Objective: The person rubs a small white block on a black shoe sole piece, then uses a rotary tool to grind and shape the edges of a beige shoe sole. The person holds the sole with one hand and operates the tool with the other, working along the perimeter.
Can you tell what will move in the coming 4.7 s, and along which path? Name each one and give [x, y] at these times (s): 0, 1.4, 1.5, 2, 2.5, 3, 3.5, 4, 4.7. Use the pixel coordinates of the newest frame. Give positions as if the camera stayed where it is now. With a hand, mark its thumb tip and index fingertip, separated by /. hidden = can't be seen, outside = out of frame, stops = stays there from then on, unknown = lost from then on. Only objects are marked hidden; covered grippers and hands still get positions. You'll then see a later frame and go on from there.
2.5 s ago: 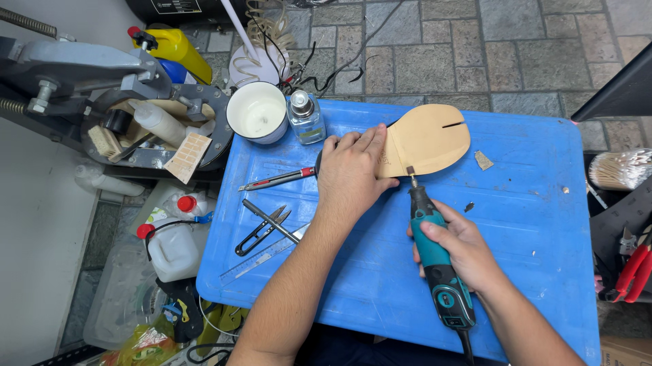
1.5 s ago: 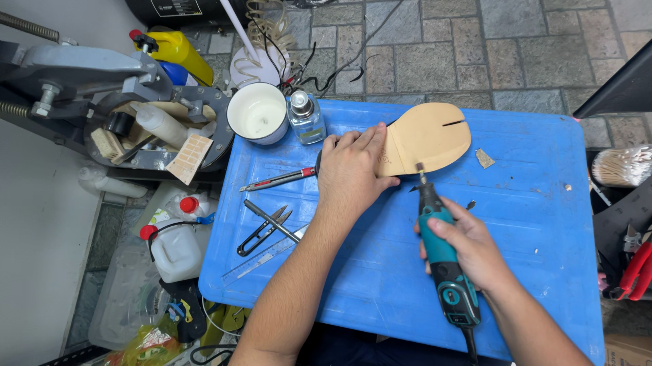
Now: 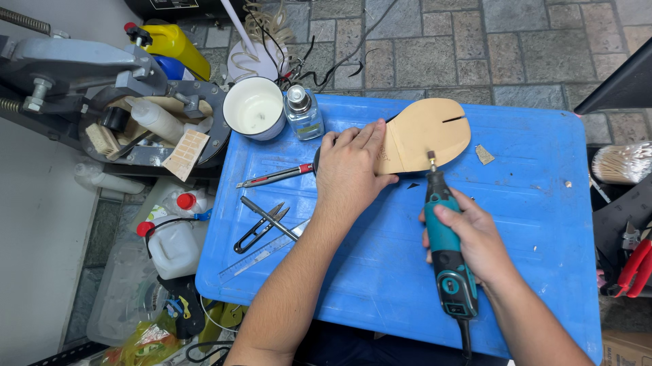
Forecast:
shoe with beige sole and black heel: [393, 144] [393, 144] [393, 144] [395, 144] [408, 167] [409, 162] [407, 156] stops
teal and black rotary tool: [446, 244] [457, 238] [453, 241] [513, 232] [576, 254] [579, 254] [562, 245] [552, 249] [553, 249]
left hand: [394, 185]/[379, 120] [394, 185]/[378, 120] [394, 186]/[378, 120] [389, 188]/[377, 114] [389, 206]/[413, 130] [432, 212]/[459, 116] [431, 210]/[451, 103] stops
right hand: [433, 208]/[426, 190] [449, 200]/[441, 184] [444, 205]/[438, 185] [512, 197]/[503, 172] [542, 246]/[551, 200] [538, 257]/[547, 204] [524, 246]/[530, 194] [514, 254]/[516, 200] [518, 256]/[520, 203]

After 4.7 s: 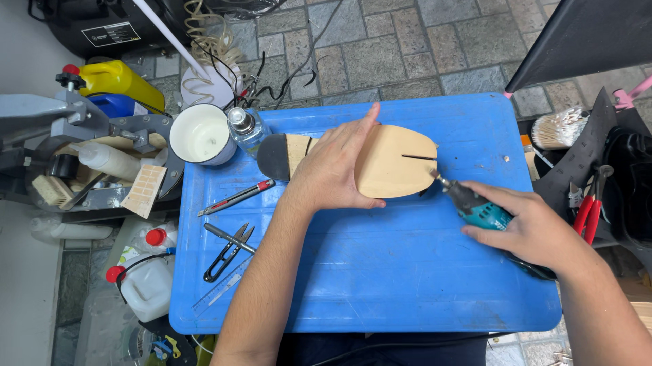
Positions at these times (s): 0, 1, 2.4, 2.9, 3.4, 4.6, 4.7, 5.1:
left hand: [380, 210]/[375, 103] [380, 212]/[376, 105] [381, 216]/[381, 110] stops

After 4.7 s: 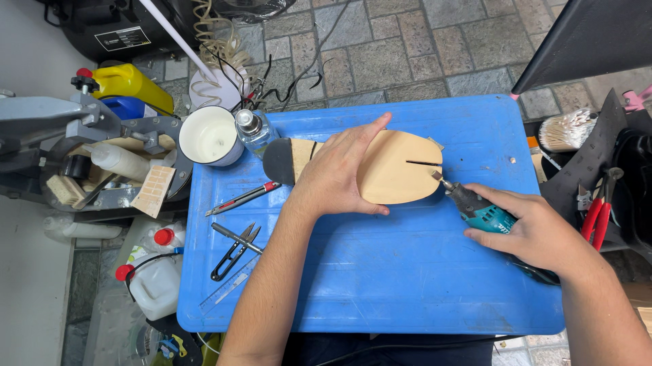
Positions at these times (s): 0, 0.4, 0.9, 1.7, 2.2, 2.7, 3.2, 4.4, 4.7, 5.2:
teal and black rotary tool: [501, 230] [497, 233] [500, 237] [456, 247] [452, 247] [448, 251] [455, 249] [446, 247] [442, 249] [455, 246]
left hand: [384, 216]/[386, 115] [384, 218]/[386, 114] [391, 208]/[383, 107] [399, 197]/[376, 99] [399, 196]/[373, 97] [399, 196]/[371, 96] [399, 197]/[371, 95] [398, 196]/[377, 97] [398, 198]/[380, 99] [360, 201]/[356, 119]
right hand: [471, 241]/[466, 190] [470, 243]/[464, 193] [466, 234]/[477, 187] [431, 225]/[438, 192] [428, 224]/[434, 193] [427, 226]/[433, 192] [433, 227]/[439, 194] [423, 225]/[428, 193] [420, 227]/[424, 194] [443, 213]/[444, 195]

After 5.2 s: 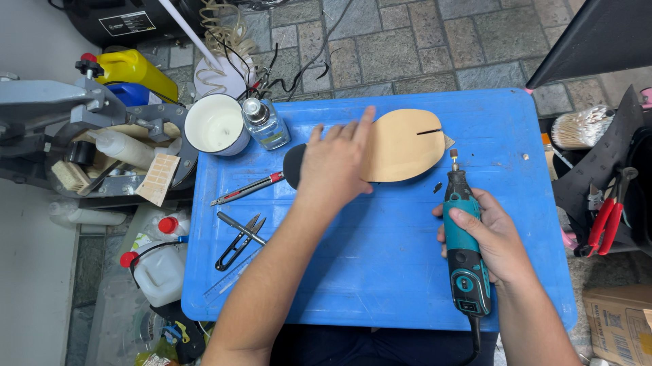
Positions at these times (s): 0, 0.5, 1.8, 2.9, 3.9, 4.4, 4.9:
teal and black rotary tool: [464, 242] [452, 233] [441, 235] [433, 232] [412, 241] [405, 245] [412, 242]
left hand: [368, 195]/[366, 111] [362, 192]/[344, 121] stops
right hand: [452, 208]/[453, 191] [441, 199]/[448, 182] [423, 201]/[434, 186] [414, 200]/[425, 186] [392, 213]/[404, 194] stops

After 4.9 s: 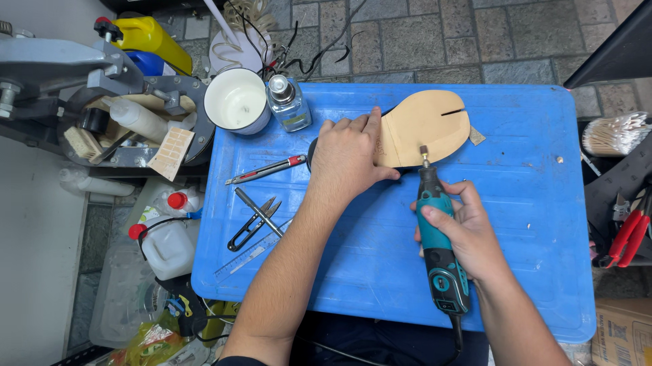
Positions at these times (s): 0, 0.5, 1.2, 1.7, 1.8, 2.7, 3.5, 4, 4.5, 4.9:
shoe with beige sole and black heel: [389, 138] [390, 137] [390, 138] [392, 138] [393, 138] [410, 136] [397, 134] [394, 126] stops
teal and black rotary tool: [438, 239] [431, 238] [430, 240] [454, 232] [447, 237] [506, 222] [470, 233] [461, 230] [450, 220] [445, 227]
left hand: [393, 185]/[373, 108] [393, 184]/[373, 106] [394, 184]/[374, 107] [395, 185]/[377, 108] [395, 186]/[377, 108] [368, 148]/[395, 121] [387, 122]/[346, 102] [358, 108]/[344, 106] [354, 110]/[353, 113] [354, 111]/[354, 113]
right hand: [420, 211]/[433, 192] [413, 209]/[425, 189] [416, 211]/[428, 189] [443, 197]/[456, 182] [433, 204]/[445, 185] [501, 201]/[500, 170] [464, 213]/[458, 179] [436, 217]/[436, 183] [414, 214]/[423, 170] [408, 219]/[417, 176]

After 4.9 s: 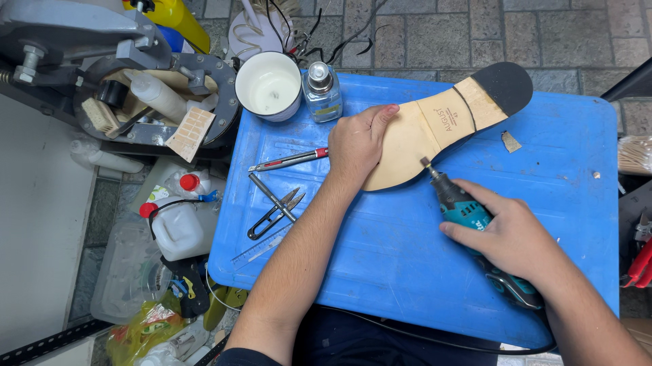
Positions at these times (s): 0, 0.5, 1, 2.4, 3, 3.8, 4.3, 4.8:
right hand: [443, 226]/[454, 181] [451, 226]/[458, 182] [451, 223]/[460, 182] [453, 228]/[459, 187] [448, 228]/[454, 185] [441, 229]/[449, 190] stops

